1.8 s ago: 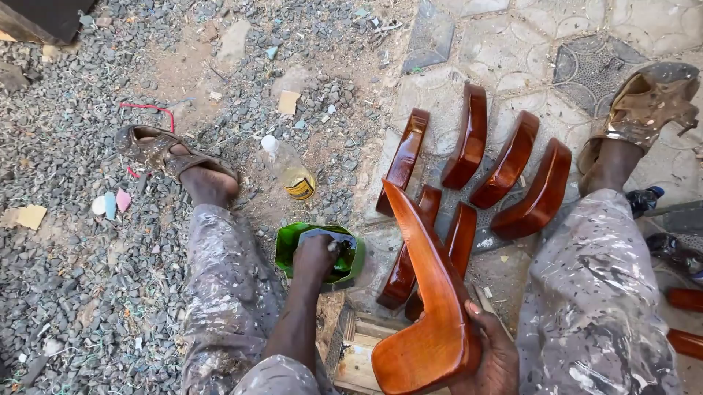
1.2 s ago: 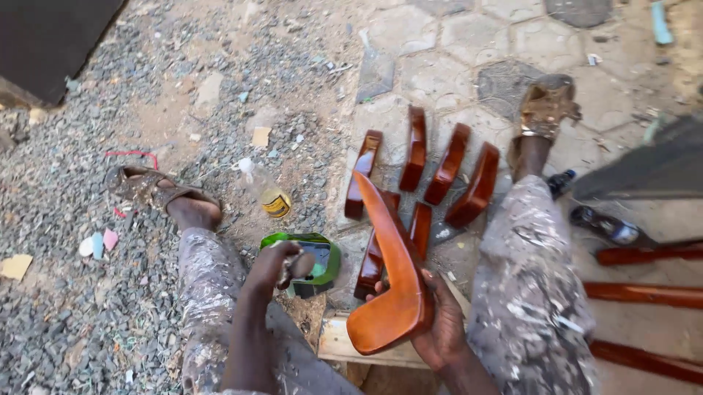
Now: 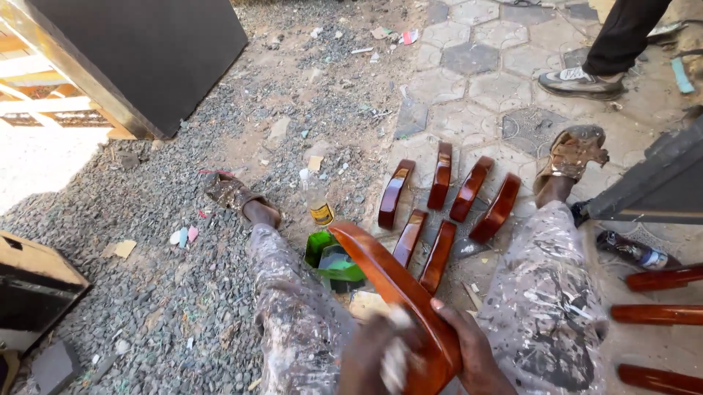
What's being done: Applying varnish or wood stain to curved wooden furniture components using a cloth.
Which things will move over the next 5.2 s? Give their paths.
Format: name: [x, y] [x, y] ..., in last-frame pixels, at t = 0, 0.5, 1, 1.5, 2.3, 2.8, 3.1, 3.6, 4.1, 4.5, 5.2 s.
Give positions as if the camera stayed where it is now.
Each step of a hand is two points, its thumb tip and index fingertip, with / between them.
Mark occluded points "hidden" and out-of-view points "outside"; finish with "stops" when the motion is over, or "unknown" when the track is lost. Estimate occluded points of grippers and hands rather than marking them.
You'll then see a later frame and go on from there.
curved varnished wooden furniture leg: [404, 294] [415, 299] [430, 298] [406, 238] [410, 231] [426, 251] [408, 250] [351, 310] [354, 326] [375, 314] [378, 319]
balled white polishing cloth: [398, 346] [388, 316] [403, 312] [338, 247] [338, 237] [322, 253] [321, 264] [272, 315] [277, 315] [296, 287] [305, 275]
left hand: [398, 331]/[407, 333] [378, 292]/[402, 291] [395, 290]/[414, 298] [338, 253]/[337, 243] [339, 230]/[341, 234] [323, 244]/[334, 239] [309, 256]/[321, 246] [253, 310]/[268, 294] [291, 303]/[281, 291] [299, 295]/[301, 278] [312, 286]/[306, 271]
right hand: [444, 307]/[430, 312] [442, 306]/[424, 306] [464, 306]/[442, 318] [423, 229]/[411, 235] [423, 229]/[413, 231] [438, 262]/[425, 246] [422, 308]/[405, 271] [406, 351]/[371, 315] [391, 347]/[366, 312] [428, 299]/[402, 307] [446, 294]/[408, 305]

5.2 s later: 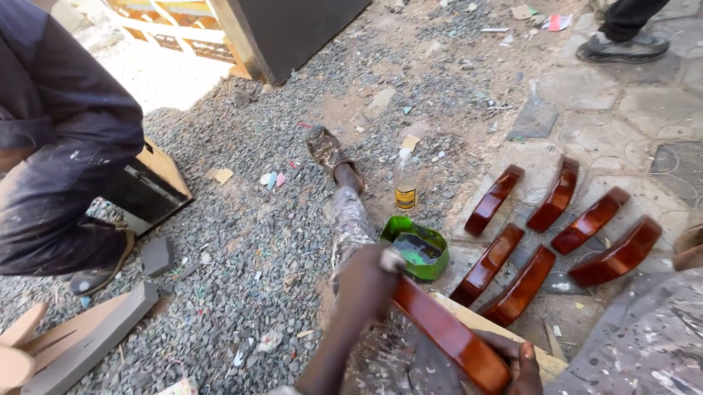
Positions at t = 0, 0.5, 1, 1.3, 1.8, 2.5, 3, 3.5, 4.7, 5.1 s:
curved varnished wooden furniture leg: [445, 329] [450, 309] [454, 303] [458, 306] [468, 326] [471, 329] [494, 318] [493, 301] [511, 296] [503, 287]
balled white polishing cloth: [391, 261] [363, 226] [397, 230] [395, 207] [427, 241] [444, 231] [468, 264] [427, 212] [417, 201] [416, 175]
left hand: [397, 275]/[391, 257] [373, 227]/[372, 220] [396, 236]/[402, 216] [403, 214]/[397, 207] [423, 246]/[439, 230] [445, 240]/[447, 228] [476, 280]/[477, 257] [439, 214]/[432, 219] [428, 204]/[429, 210] [431, 174]/[425, 173]
right hand: [534, 333]/[482, 327] [561, 352]/[489, 336] [551, 342]/[494, 325] [555, 352]/[494, 330] [509, 373]/[507, 319] [519, 366]/[516, 310] [584, 344]/[541, 306] [608, 341]/[544, 309] [624, 346]/[555, 314] [626, 347]/[560, 316]

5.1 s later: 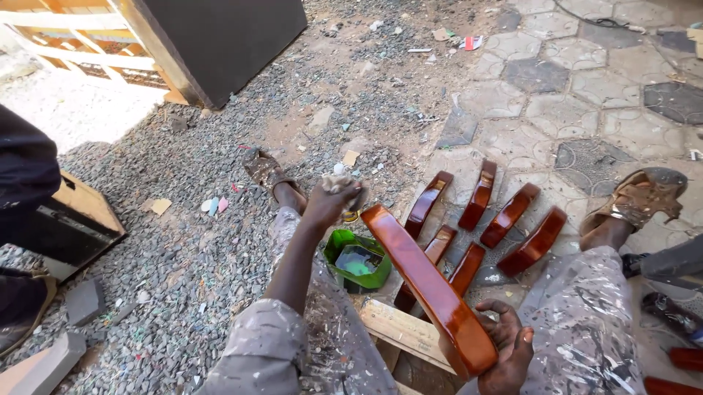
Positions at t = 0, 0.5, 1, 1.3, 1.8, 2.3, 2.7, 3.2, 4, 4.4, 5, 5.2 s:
curved varnished wooden furniture leg: [431, 287] [462, 286] [470, 294] [495, 285] [491, 304] [491, 331] [463, 332] [471, 336] [492, 315] [482, 308] [455, 333] [442, 327]
balled white polishing cloth: [343, 189] [352, 211] [416, 321] [418, 313] [465, 388] [467, 326] [437, 308] [432, 300] [422, 383] outside [411, 285] [385, 293]
left hand: [356, 187]/[353, 186] [356, 214]/[348, 219] [433, 314]/[432, 299] [434, 307]/[431, 303] outside [476, 335]/[491, 319] [444, 314]/[460, 295] [440, 322]/[455, 292] [430, 387]/[440, 363] outside/[474, 378] [408, 289]/[426, 265] [392, 303]/[401, 273]
right hand: [533, 328]/[482, 307] [554, 327]/[500, 298] [511, 292]/[490, 279] [536, 324]/[503, 288] [563, 334]/[508, 306] [543, 332]/[492, 308] [518, 326]/[469, 306] [526, 331]/[479, 314] [537, 345]/[506, 315] [517, 339]/[481, 313] [464, 351]/[455, 321] [451, 377]/[450, 310]

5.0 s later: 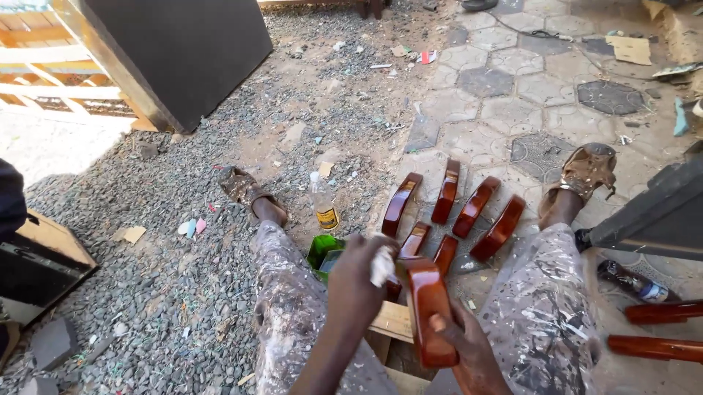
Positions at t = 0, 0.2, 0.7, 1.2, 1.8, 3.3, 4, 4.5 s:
curved varnished wooden furniture leg: [428, 307] [416, 302] [428, 297] [461, 300] [469, 307] [466, 316] [465, 308] [435, 297]
balled white polishing cloth: [383, 266] [360, 272] [353, 292] [433, 326] [454, 338] [395, 324] [442, 283] [417, 293]
left hand: [381, 270]/[394, 245] [367, 281]/[371, 252] [360, 286]/[371, 277] [433, 350]/[454, 334] [474, 344]/[476, 333] [406, 315]/[404, 310] [440, 310]/[450, 285] [400, 318]/[418, 285]
right hand: [437, 320]/[428, 298] [426, 342]/[422, 288] [435, 336]/[459, 274] [489, 314]/[472, 287] [498, 326]/[477, 309] [522, 310]/[500, 295] [484, 316]/[479, 298] [430, 343]/[446, 299]

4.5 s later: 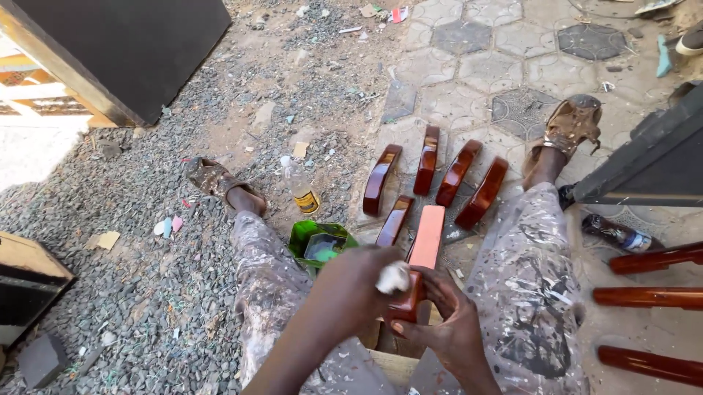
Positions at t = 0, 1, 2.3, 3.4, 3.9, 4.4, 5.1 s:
curved varnished wooden furniture leg: [417, 274] [429, 272] [441, 270] [452, 292] [429, 317] [392, 282] [409, 295]
balled white polishing cloth: [394, 276] [390, 332] [338, 303] [385, 311] [403, 296] [454, 352] [387, 343]
left hand: [379, 304]/[395, 268] [383, 334]/[407, 322] [356, 295]/[353, 291] [415, 307]/[397, 276] [382, 317]/[383, 277] [465, 350]/[475, 340] [391, 355]/[403, 326]
right hand: [416, 322]/[429, 275] [390, 346]/[412, 273] [488, 276]/[477, 258] [495, 313]/[476, 298] [492, 318]/[415, 308] [483, 373]/[434, 363] [479, 322]/[417, 314]

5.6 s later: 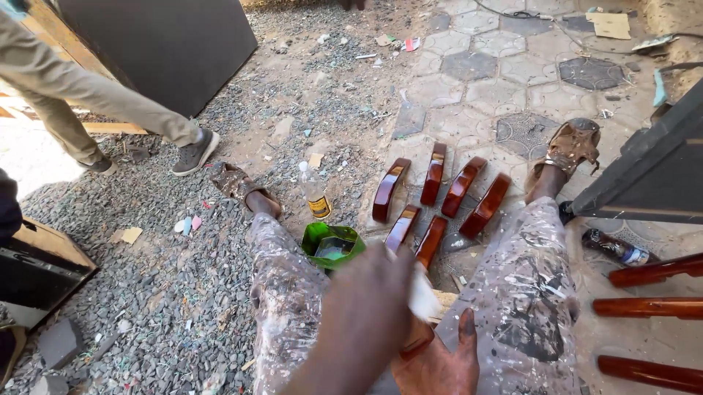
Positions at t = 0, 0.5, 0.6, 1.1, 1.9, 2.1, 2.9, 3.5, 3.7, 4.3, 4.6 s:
curved varnished wooden furniture leg: [415, 335] [381, 268] [417, 309] [398, 288] [408, 305] [403, 328] [407, 304] [560, 290] [629, 307] [591, 305] [598, 275]
balled white polishing cloth: [417, 291] [428, 327] [397, 290] [413, 357] [324, 271] [301, 281] [323, 351] [422, 295] [496, 291] [570, 315] [584, 296]
left hand: [407, 296]/[402, 268] [426, 327]/[431, 319] [392, 295]/[399, 263] [410, 357]/[426, 347] [341, 264]/[342, 258] [316, 266]/[321, 261] [315, 345]/[321, 339] [424, 277]/[459, 257] [497, 270]/[538, 260] [581, 298]/[609, 298] [609, 302]/[629, 302]
right hand: [469, 311]/[412, 295] [470, 309]/[422, 303] [468, 304]/[406, 290] [452, 315]/[467, 308] [477, 299]/[410, 294] [464, 290]/[392, 311] [478, 277]/[405, 279] [672, 308]/[565, 271] outside/[632, 294] [660, 323]/[597, 296] [659, 291]/[601, 270]

